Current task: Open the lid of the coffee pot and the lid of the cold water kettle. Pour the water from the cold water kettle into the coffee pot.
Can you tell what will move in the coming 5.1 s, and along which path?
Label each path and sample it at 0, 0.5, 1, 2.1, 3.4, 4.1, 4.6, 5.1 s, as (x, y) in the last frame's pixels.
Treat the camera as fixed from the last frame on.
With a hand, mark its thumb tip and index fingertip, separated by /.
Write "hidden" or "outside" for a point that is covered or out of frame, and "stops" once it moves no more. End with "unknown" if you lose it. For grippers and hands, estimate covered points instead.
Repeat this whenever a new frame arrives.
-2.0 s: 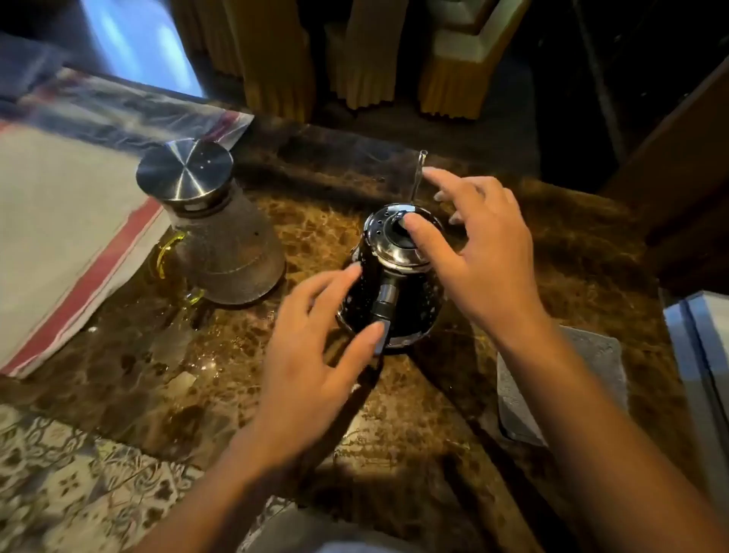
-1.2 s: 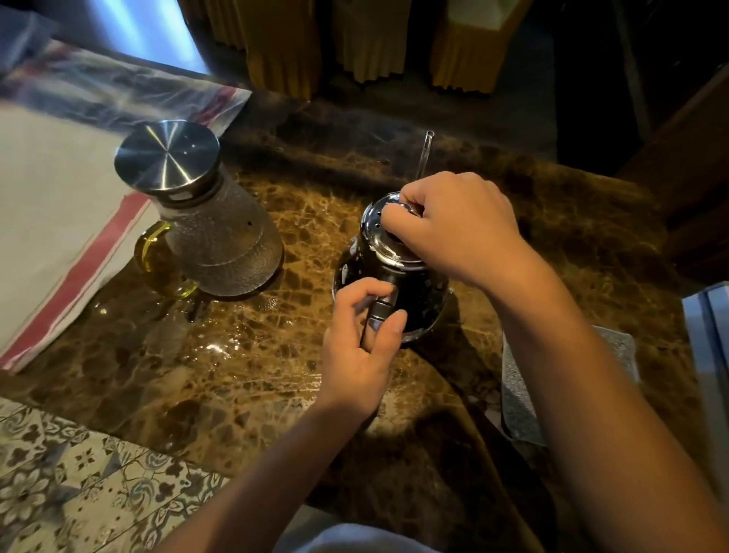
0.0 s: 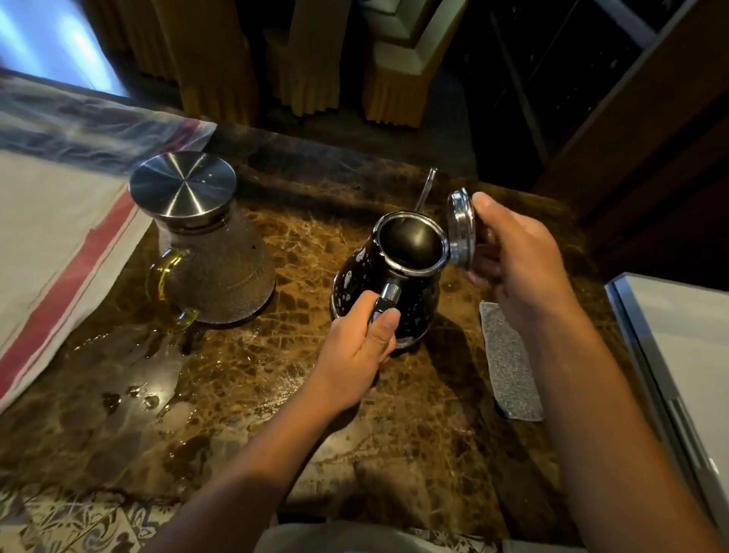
small chrome coffee pot lid with black knob: (461, 228) (485, 365) (440, 419) (433, 425) stops
round flat steel pitcher lid: (182, 186) (182, 186) (182, 186) (182, 186) (182, 192) (216, 151) (267, 314) (322, 423)
left hand: (397, 306)/(394, 326) (397, 307)/(395, 318) (388, 306)/(395, 327) (322, 316)/(294, 293) (163, 264)/(176, 301) (157, 264)/(173, 308) (159, 264)/(176, 309) (156, 261)/(174, 297)
right hand: (477, 196)/(461, 232) (500, 363)/(495, 385) (452, 411)/(459, 405) (454, 316)/(454, 295) (128, 206)/(147, 158) (172, 129)/(183, 108) (246, 302)/(237, 257) (280, 429)/(311, 381)

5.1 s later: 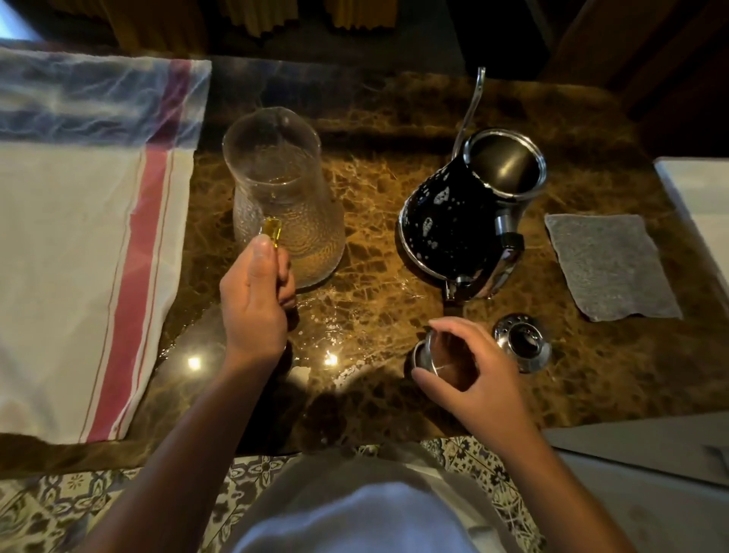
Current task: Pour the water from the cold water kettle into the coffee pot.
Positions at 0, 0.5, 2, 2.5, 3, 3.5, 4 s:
round flat steel pitcher lid: (442, 360) (427, 367) (447, 368) stops
textured glass pitcher with yellow handle: (287, 205) (287, 205) (289, 222) (274, 217) (327, 197) (334, 202) (347, 214)
left hand: (259, 237)/(289, 270) (259, 236)/(290, 271) (255, 232)/(285, 260) (222, 185)/(235, 198) (291, 116)/(298, 135) (336, 117)/(340, 160) (410, 120)/(337, 172)
right hand: (413, 374)/(427, 325) (389, 383)/(399, 337) (534, 229)/(497, 272) (528, 231)/(495, 272) (549, 229)/(495, 271) (559, 235)/(494, 271) (557, 235)/(496, 268)

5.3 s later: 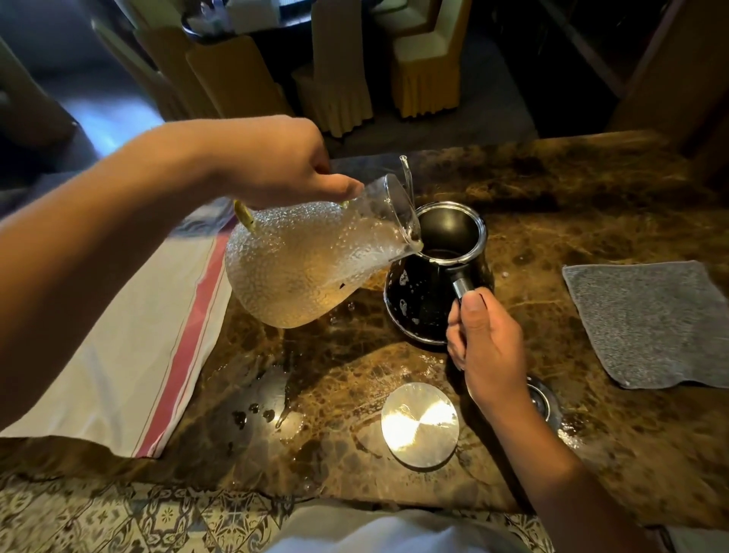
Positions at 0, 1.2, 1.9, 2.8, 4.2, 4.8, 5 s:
textured glass pitcher with yellow handle: (316, 255) (315, 245) (316, 241) (315, 242) (315, 240) (317, 248) (317, 261)
left hand: (366, 186)/(307, 209) (371, 181)/(307, 197) (376, 181)/(314, 193) (377, 182)/(309, 191) (386, 179)/(319, 181) (377, 182)/(318, 193) (365, 191)/(306, 208)

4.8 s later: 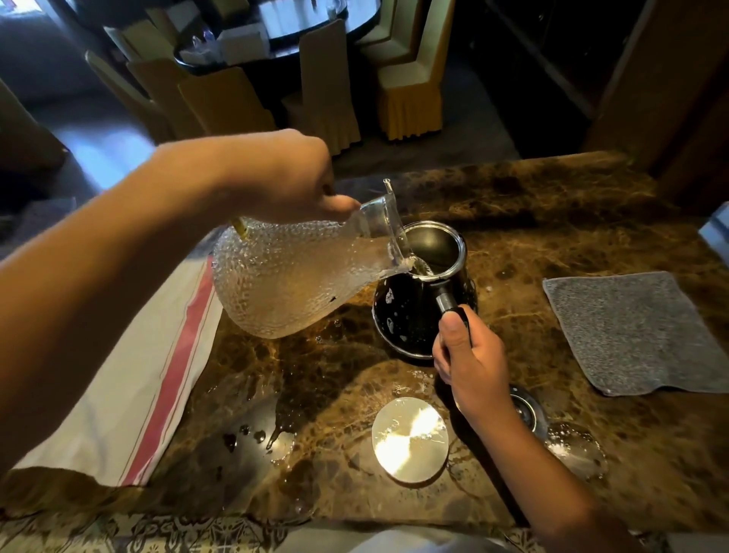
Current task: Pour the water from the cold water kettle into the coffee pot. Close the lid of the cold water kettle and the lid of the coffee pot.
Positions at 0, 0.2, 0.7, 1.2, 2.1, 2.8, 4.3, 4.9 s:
round flat steel pitcher lid: (410, 439) (410, 439) (410, 439) (410, 439) (410, 439) (410, 439) (215, 245) (229, 261)
textured glass pitcher with yellow handle: (304, 268) (307, 280) (315, 297) (259, 303) (262, 307) (270, 319) stops
left hand: (359, 205)/(304, 216) (349, 213)/(293, 231) (300, 234)/(286, 274) (201, 286)/(221, 326) (208, 308)/(234, 350) (214, 314)/(235, 354) (212, 323)/(213, 373) (214, 325)/(216, 375)
right hand: (450, 310)/(442, 346) (446, 308)/(441, 343) (445, 309)/(439, 345) (442, 307)/(437, 343) (444, 304)/(437, 337) (449, 358)/(480, 317) (177, 279)/(201, 206) (192, 286)/(204, 237)

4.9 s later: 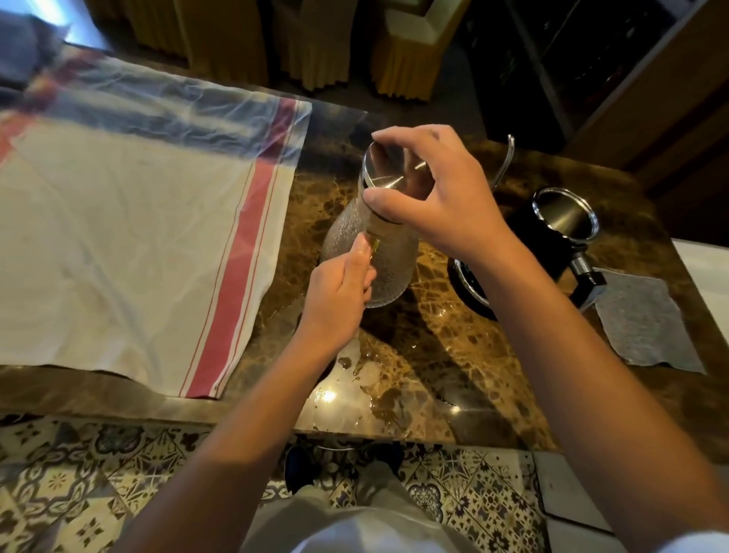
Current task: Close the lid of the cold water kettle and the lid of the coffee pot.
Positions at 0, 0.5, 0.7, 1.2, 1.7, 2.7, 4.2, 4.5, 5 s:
small chrome coffee pot lid with black knob: (560, 372) (560, 372) (560, 372) (560, 372) (544, 373) (645, 228) (586, 232) (603, 235) (646, 256)
left hand: (360, 239)/(366, 292) (357, 240)/(365, 294) (357, 238)/(368, 292) (366, 234)/(373, 286) (391, 240)/(405, 289) (607, 295)/(588, 292) (570, 290)/(563, 317) (572, 296)/(561, 312) (576, 296)/(555, 284)
right hand: (368, 189)/(379, 137) (362, 189)/(364, 150) (366, 186)/(369, 148) (566, 229)/(566, 186) (563, 372)/(573, 355) (689, 218)/(678, 227) (580, 213)/(571, 203) (587, 232)/(579, 201) (629, 235)/(635, 193)

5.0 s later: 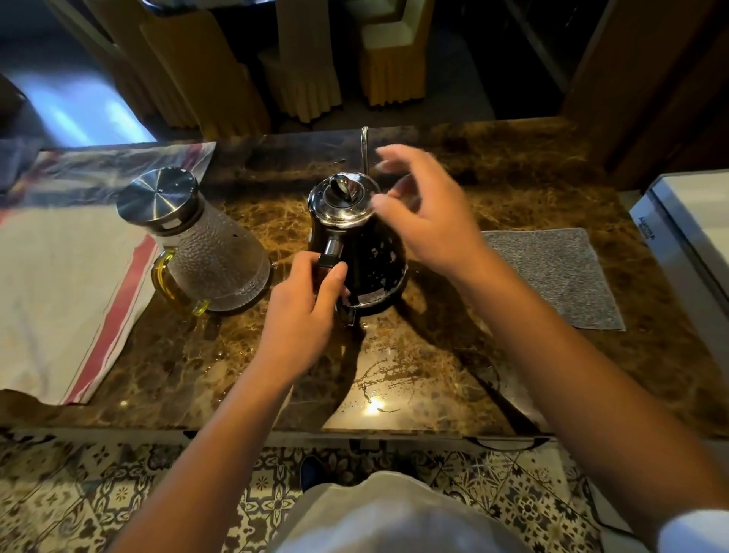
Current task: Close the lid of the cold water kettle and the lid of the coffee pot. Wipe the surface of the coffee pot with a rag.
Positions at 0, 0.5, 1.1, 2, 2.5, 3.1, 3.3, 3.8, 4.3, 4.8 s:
gray square rag: (551, 276) (546, 277) (484, 249) (442, 203) (396, 238) (380, 222) (394, 263) (388, 238) (379, 233) (417, 251)
left hand: (338, 266)/(334, 258) (335, 266)/(333, 261) (354, 294)/(347, 293) (357, 186)/(372, 176) (358, 197)/(373, 192) (349, 190)/(365, 189) (349, 188)/(364, 189) stops
right hand: (376, 194)/(379, 150) (483, 271)/(519, 244) (501, 226)/(495, 223) (456, 192)/(449, 187) (388, 242)/(384, 227) (386, 213)/(366, 196) (397, 266)/(389, 232) (397, 223)/(383, 215) (392, 216)/(374, 206) (363, 239)/(383, 209)

